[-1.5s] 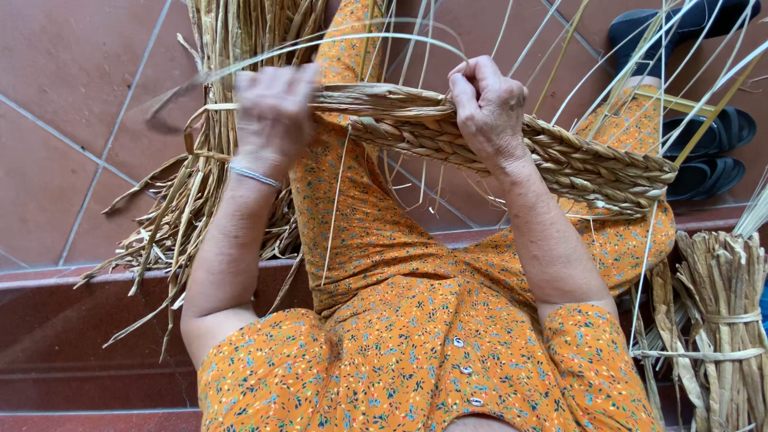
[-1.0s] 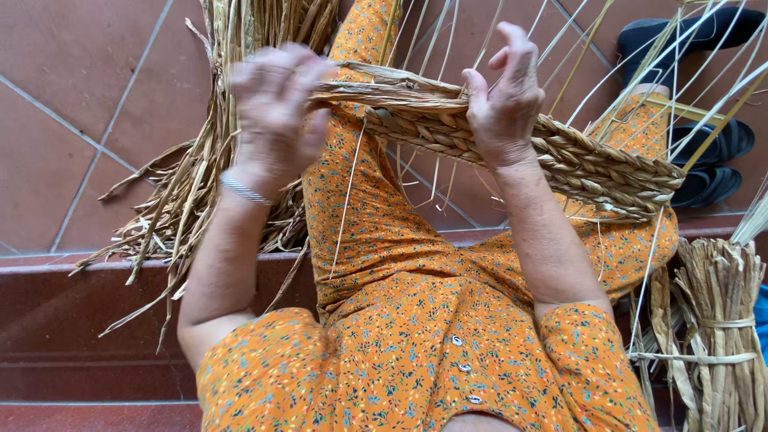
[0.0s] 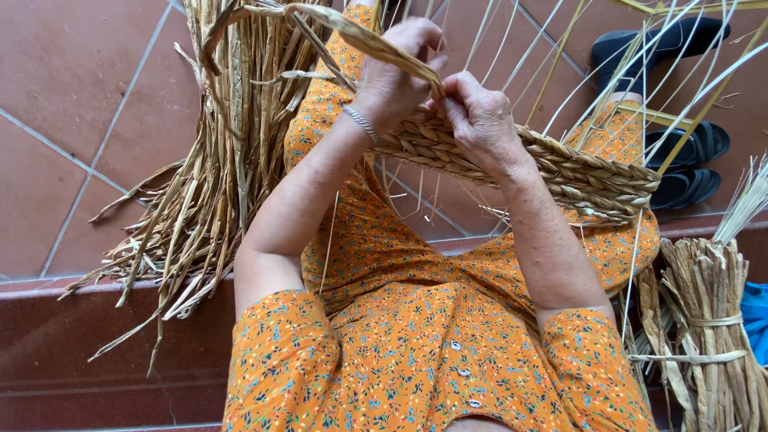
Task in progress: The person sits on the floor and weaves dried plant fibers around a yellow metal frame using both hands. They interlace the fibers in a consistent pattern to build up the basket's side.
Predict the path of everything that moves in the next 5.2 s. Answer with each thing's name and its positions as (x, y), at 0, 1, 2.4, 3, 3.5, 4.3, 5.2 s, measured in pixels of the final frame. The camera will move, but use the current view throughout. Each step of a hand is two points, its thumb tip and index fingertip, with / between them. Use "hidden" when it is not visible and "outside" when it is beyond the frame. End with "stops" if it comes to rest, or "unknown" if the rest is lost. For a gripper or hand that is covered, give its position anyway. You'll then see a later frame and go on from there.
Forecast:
yellow metal basket frame with woven fiber side: (528, 150) (516, 149) stops
left hand: (439, 53)/(429, 48) (357, 99)/(341, 92) (350, 122)/(337, 112) (410, 84)/(411, 76) (321, 57)/(344, 80) (330, 91)/(320, 80) (424, 29)/(411, 26)
right hand: (441, 95)/(438, 90) (429, 68)/(431, 70) (414, 94)/(409, 82) (429, 89)/(423, 85) (419, 84)/(416, 78) (416, 77)/(428, 72) (412, 83)/(409, 78)

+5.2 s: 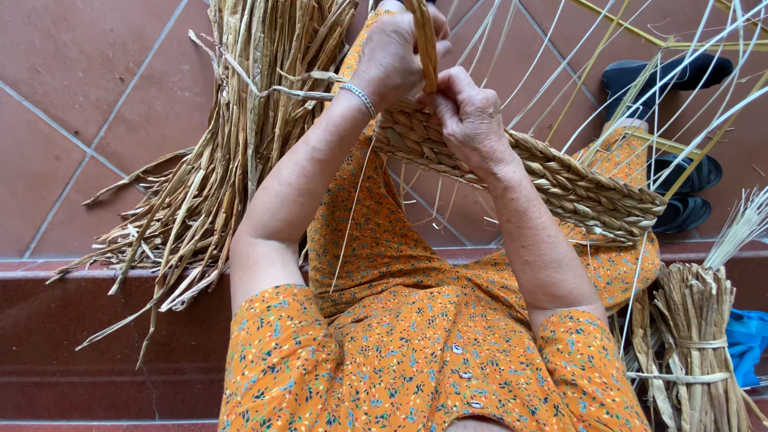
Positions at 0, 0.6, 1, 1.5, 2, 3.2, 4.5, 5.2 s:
yellow metal basket frame with woven fiber side: (528, 162) (524, 161) (521, 157) (513, 156) (517, 161) (506, 157) (402, 88) (528, 159)
left hand: (445, 40)/(432, 36) (376, 60)/(371, 22) (365, 119)/(354, 96) (374, 62)/(366, 42) (405, 66)/(418, 44) outside/(272, 10) (222, 2)/(224, 6) (618, 158)/(633, 136)
right hand: (430, 92)/(427, 87) (416, 90)/(412, 90) (419, 81)/(442, 43) (407, 90)/(404, 74) (417, 72)/(420, 48) (524, 147)/(521, 138) (661, 207)/(706, 210) (622, 236)/(632, 243)

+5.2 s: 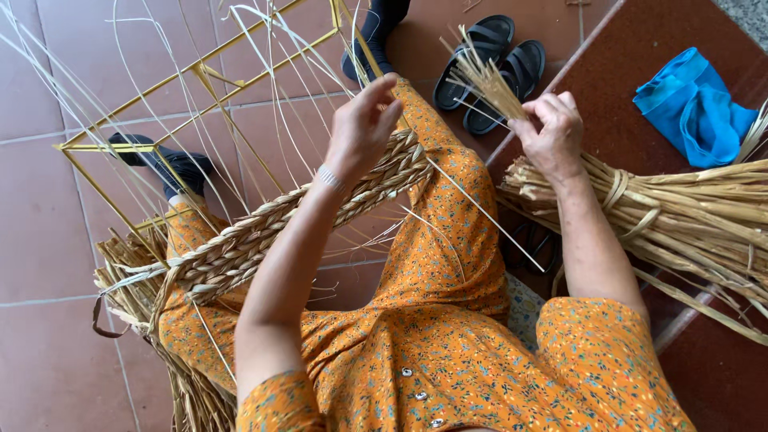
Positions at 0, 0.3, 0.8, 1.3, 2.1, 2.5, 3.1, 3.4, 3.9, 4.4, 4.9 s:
yellow metal basket frame with woven fiber side: (270, 204) (270, 204) (270, 204) (270, 204) (270, 204) (270, 204) (270, 204) (275, 207) (279, 202) (274, 208) (309, 172)
thin pale reed stick: hidden (458, 84) (327, 94) (267, 167) (315, 198) (331, 153) (238, 223) (255, 305) (216, 296) (314, 269) (317, 279)
left hand: (397, 106)/(390, 84) (430, 61)/(426, 61) (135, 85)/(140, 88) (90, 215)/(98, 212) (140, 305)/(137, 306) (289, 286)/(270, 269) (261, 258)/(265, 240) (233, 290)/(240, 276) (229, 294)/(217, 280) (257, 212)/(251, 208) (263, 206)/(261, 199)
right hand: (510, 120)/(523, 117) (501, 133)/(514, 128) (515, 123)/(526, 103) (415, 135)/(412, 127) (354, 152)/(349, 163) (338, 138)/(341, 150) (210, 200)/(230, 208) (224, 249)/(203, 246) (184, 175)/(187, 173) (148, 219)/(152, 219) (229, 205)/(223, 193)

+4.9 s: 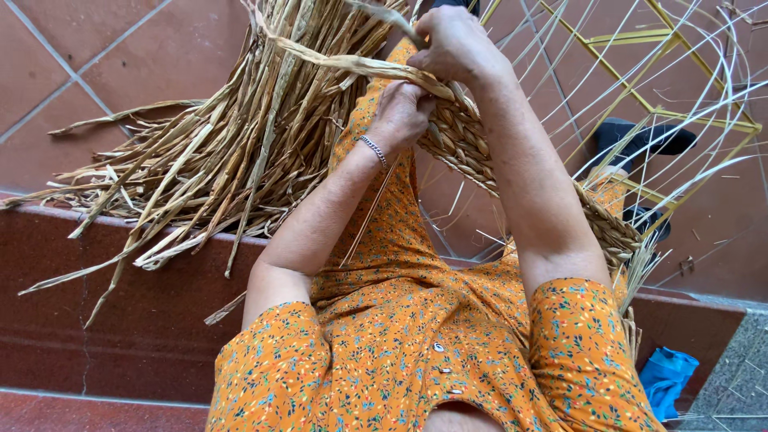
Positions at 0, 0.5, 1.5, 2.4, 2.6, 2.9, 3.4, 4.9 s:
yellow metal basket frame with woven fiber side: (534, 156) (535, 158) (533, 162) (533, 165) (537, 169) (534, 165) (532, 170) (537, 173)
thin pale reed stick: (384, 186) (396, 163) (403, 148) (406, 139) (404, 139) (401, 136) (392, 144) (393, 135)
left hand: (437, 99)/(441, 92) (439, 62)/(434, 70) (444, 87)/(456, 81) (437, 70)/(434, 74) (435, 80)/(428, 80) (434, 86)/(427, 78) (462, 64)/(459, 57) (445, 73)/(449, 64)
right hand: (419, 57)/(427, 44) (464, 51)/(465, 49) (474, 61)/(485, 43) (540, 75)/(525, 78) (492, 93)/(486, 89) (552, 92)/(545, 87) (561, 212)/(558, 198) (472, 85)/(483, 83)

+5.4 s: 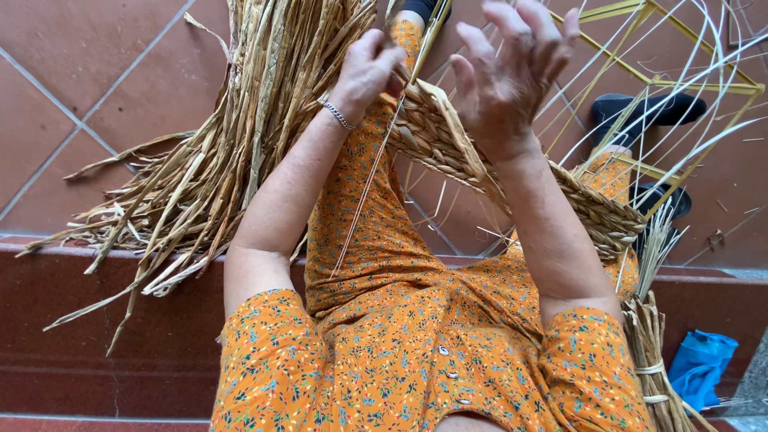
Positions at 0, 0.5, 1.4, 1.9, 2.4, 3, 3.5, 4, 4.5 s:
thin pale reed stick: (390, 130) (390, 132) (393, 163) (391, 127) (321, 143) (291, 167) (257, 194) stops
left hand: (400, 51)/(399, 52) (412, 73)/(424, 68) (409, 78)/(403, 64) (409, 120)/(394, 110) (258, 195)/(251, 196) (374, 90)/(363, 91) (406, 68)/(404, 73) (411, 78)/(412, 67) (444, 70)/(433, 51)
right hand: (458, 61)/(464, 39) (448, 71)/(455, 77) (422, 91)/(431, 91) (436, 84)/(440, 84) (473, 80)/(481, 67) (455, 87)/(478, 93) (503, 78)/(524, 97) (417, 71)/(420, 83) (486, 93)/(474, 92)

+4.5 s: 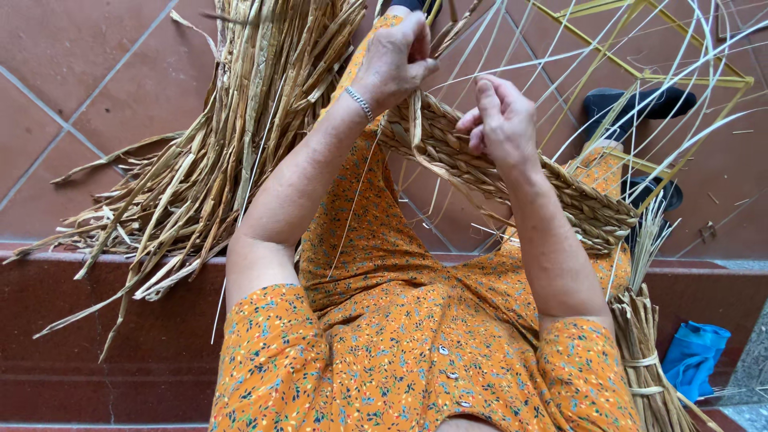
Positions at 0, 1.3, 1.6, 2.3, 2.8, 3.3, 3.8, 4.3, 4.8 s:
left hand: (435, 67)/(424, 48) (419, 80)/(413, 64) (436, 81)/(436, 67) (419, 73)/(421, 60) (434, 73)/(436, 70) (437, 110)/(426, 97) (427, 96)/(424, 88) (429, 76)/(447, 48) (435, 116)/(453, 94)
right hand: (477, 89)/(466, 89) (461, 61)/(466, 58) (472, 83)/(481, 88) (487, 136)/(497, 136) (449, 177)/(452, 167) (523, 72)/(537, 73) (463, 102)/(482, 99) (475, 136)/(489, 132) (503, 105)/(499, 96)

